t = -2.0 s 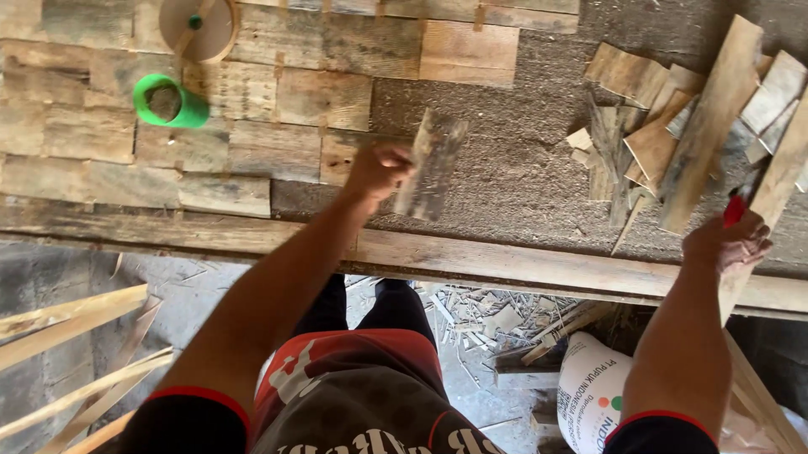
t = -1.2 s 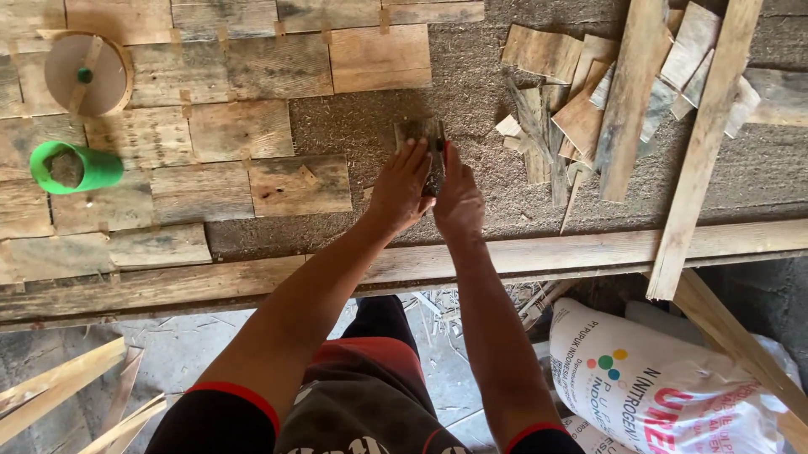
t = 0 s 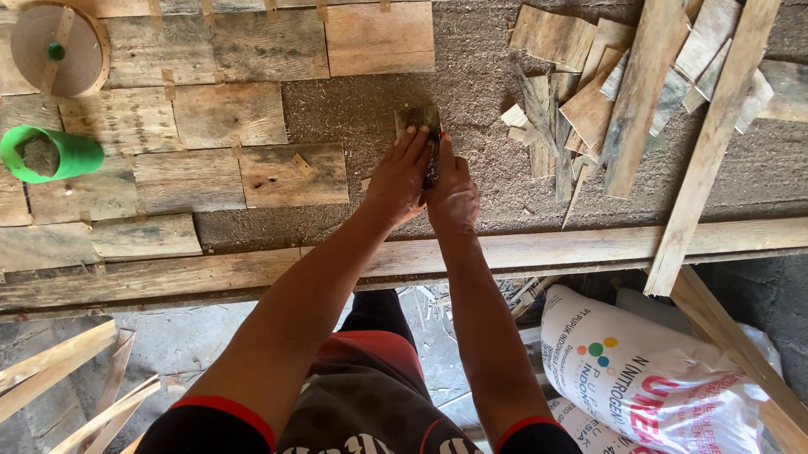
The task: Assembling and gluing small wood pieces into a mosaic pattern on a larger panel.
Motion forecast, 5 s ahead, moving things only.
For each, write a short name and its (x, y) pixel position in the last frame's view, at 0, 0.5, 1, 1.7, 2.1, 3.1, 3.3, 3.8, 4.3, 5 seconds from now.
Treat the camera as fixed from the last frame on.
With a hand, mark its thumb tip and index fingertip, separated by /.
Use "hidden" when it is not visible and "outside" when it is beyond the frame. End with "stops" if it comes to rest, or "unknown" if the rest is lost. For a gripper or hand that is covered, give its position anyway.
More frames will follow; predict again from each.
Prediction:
dark rectangular wood veneer piece: (419, 145) (420, 144) (420, 142) (420, 143) (420, 143) (420, 146) (419, 148) (420, 154) (417, 151) (436, 141)
red utility knife: (443, 149) (444, 157) (446, 164) (446, 176) (449, 192) (447, 223) (448, 233) (526, 172) (524, 185) (524, 185)
left hand: (431, 189)/(428, 139) (435, 187)/(431, 137) (437, 190)/(426, 137) (434, 189)/(425, 137) (436, 192)/(440, 137) (434, 190)/(438, 141) (435, 189)/(439, 140) (416, 167)/(413, 132) (410, 208)/(403, 190) (419, 189)/(419, 187)
right hand: (434, 175)/(450, 133) (438, 175)/(452, 143) (447, 190)/(455, 155) (448, 209)/(456, 171) (454, 223)/(456, 187) (453, 261)/(456, 223) (454, 268)/(457, 231) (516, 192)/(529, 155) (459, 181)/(460, 173) (520, 173)/(535, 167)

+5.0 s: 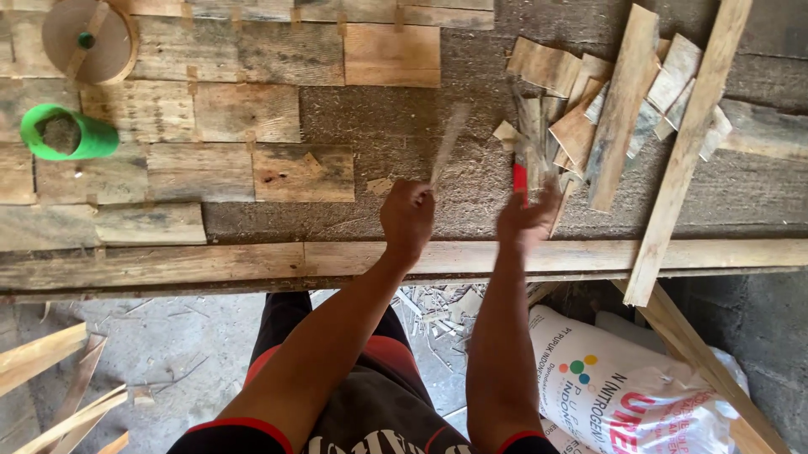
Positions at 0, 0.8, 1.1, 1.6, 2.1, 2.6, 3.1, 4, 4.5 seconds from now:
dark rectangular wood veneer piece: (446, 149) (262, 247) (244, 246) stops
left hand: (428, 193)/(427, 191) (210, 279)/(203, 266) (172, 273)/(171, 248) (186, 272)/(187, 248) (186, 267)/(193, 244) (186, 269)/(190, 246) (204, 268)/(191, 247) (204, 270)/(187, 256) (209, 284)/(190, 254)
right hand: (520, 184)/(534, 179) (339, 248)/(341, 237) (305, 249)/(309, 239) (303, 242)/(309, 233) (303, 237)/(308, 236) (301, 238)/(306, 236) (300, 245)/(305, 235) (297, 257)/(298, 229) (299, 256)/(302, 229)

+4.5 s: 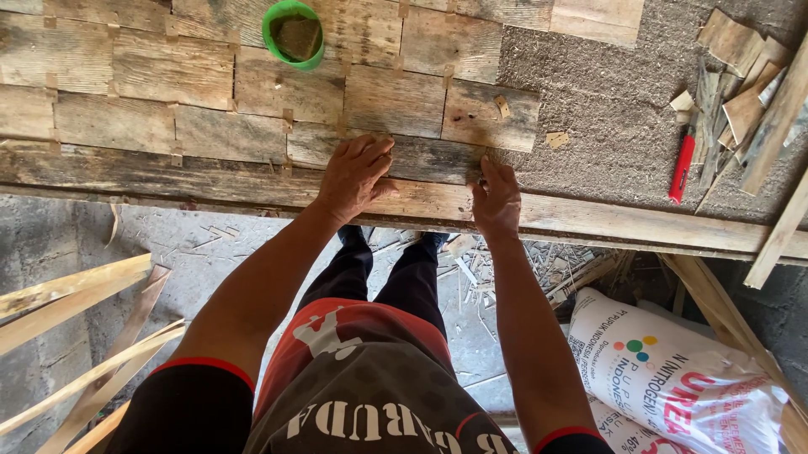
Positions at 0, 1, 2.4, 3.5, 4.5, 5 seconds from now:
dark rectangular wood veneer piece: (434, 160) (430, 151) (415, 140) stops
small piece of brown paper tape: (502, 107) (502, 107) (341, 99) (312, 54) (319, 51) (325, 55)
left hand: (395, 197)/(387, 163) (393, 181)/(389, 137) (320, 75)/(325, 76) (286, 39)/(272, 24) (272, 27)/(265, 25) (307, 37)/(273, 47)
right hand: (470, 185)/(482, 159) (495, 154)/(497, 150) (336, 89)/(338, 89) (308, 47)/(312, 48) (312, 41)/(325, 35) (316, 41)/(337, 32)

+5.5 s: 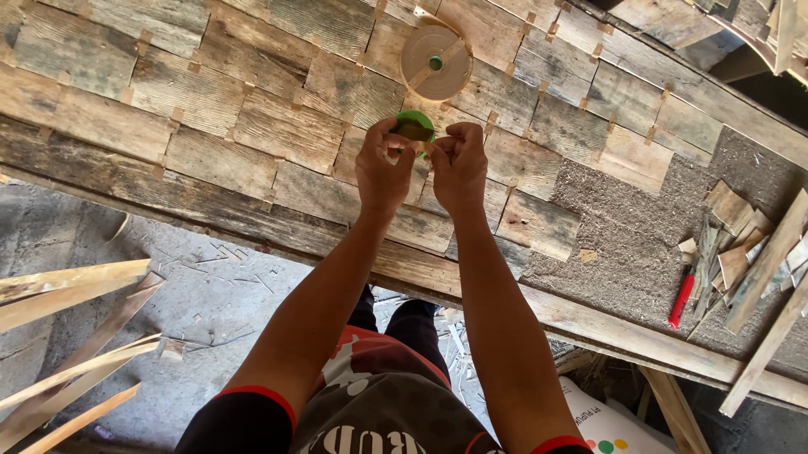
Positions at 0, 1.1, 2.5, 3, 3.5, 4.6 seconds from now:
small piece of brown paper tape: (420, 148) (419, 154) (463, 217) (464, 218) (462, 218) (459, 223)
left hand: (414, 141)/(391, 116) (413, 156)/(385, 140) (471, 260)/(470, 225) stops
right hand: (431, 144)/(449, 132) (439, 151)/(438, 151) (475, 214)/(477, 214) (474, 213)/(483, 208) (470, 215)/(486, 206) (466, 221)/(486, 205)

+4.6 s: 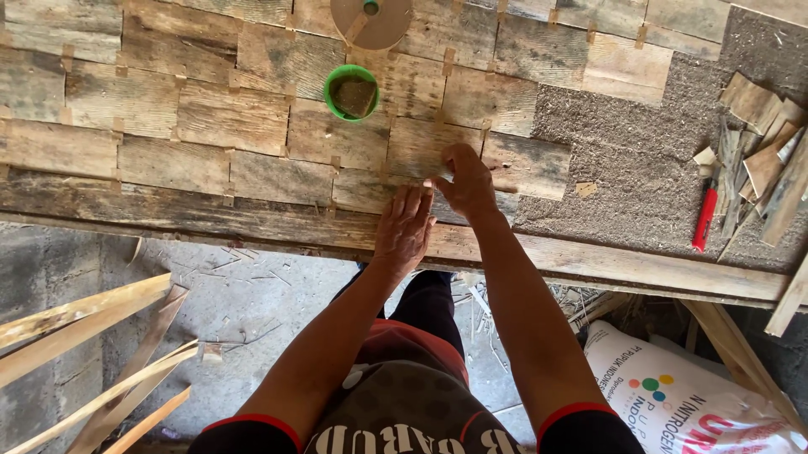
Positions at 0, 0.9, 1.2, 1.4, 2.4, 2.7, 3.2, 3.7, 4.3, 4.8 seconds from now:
small piece of brown paper tape: (586, 189) (586, 189) (586, 189) (595, 182) (504, 180) (444, 165) (381, 110) (392, 105) (389, 106) (382, 105)
left hand: (435, 221)/(428, 185) (419, 220)/(412, 196) (407, 242)/(399, 244) (423, 256)/(419, 255) (534, 195)/(526, 184) (446, 170)/(444, 171) (355, 116)/(342, 90) (375, 96)/(341, 104) (364, 104)/(339, 77) (360, 102)/(337, 85)
right hand: (427, 180)/(445, 159) (483, 197)/(486, 195) (592, 221)/(582, 220) (613, 207)/(610, 196) (535, 185)/(529, 175) (466, 163)/(464, 156) (386, 106)/(389, 108) (387, 100)/(403, 91) (386, 98)/(400, 78) (378, 96)/(397, 79)

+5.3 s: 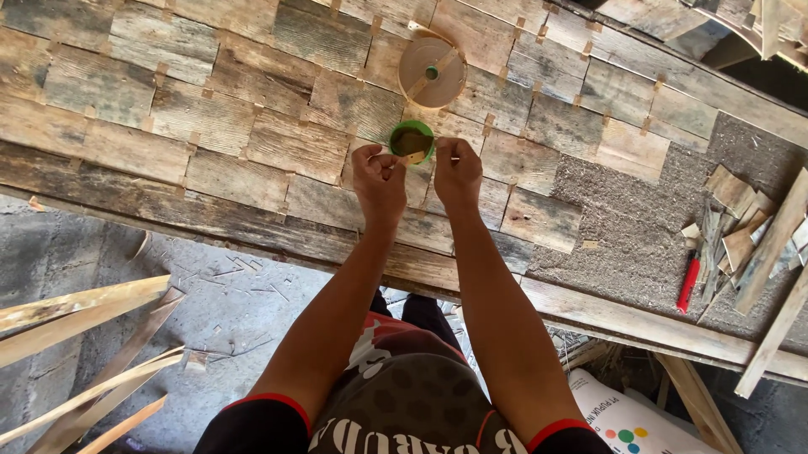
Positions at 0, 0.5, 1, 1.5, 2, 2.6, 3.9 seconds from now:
small piece of brown paper tape: (415, 156) (462, 200) (446, 256) (443, 253) (444, 251) (444, 248) (457, 244)
left hand: (404, 160)/(382, 148) (423, 210)/(420, 205) (432, 283)/(436, 264) (435, 284)/(443, 253) (436, 285)/(441, 257) (436, 284)/(443, 258) (326, 309)/(336, 323)
right hand: (440, 143)/(439, 145) (475, 194)/(475, 196) (447, 250)/(451, 247) (445, 245)/(449, 243) (447, 240)/(460, 235) (446, 241)/(460, 236) (503, 314)/(501, 316)

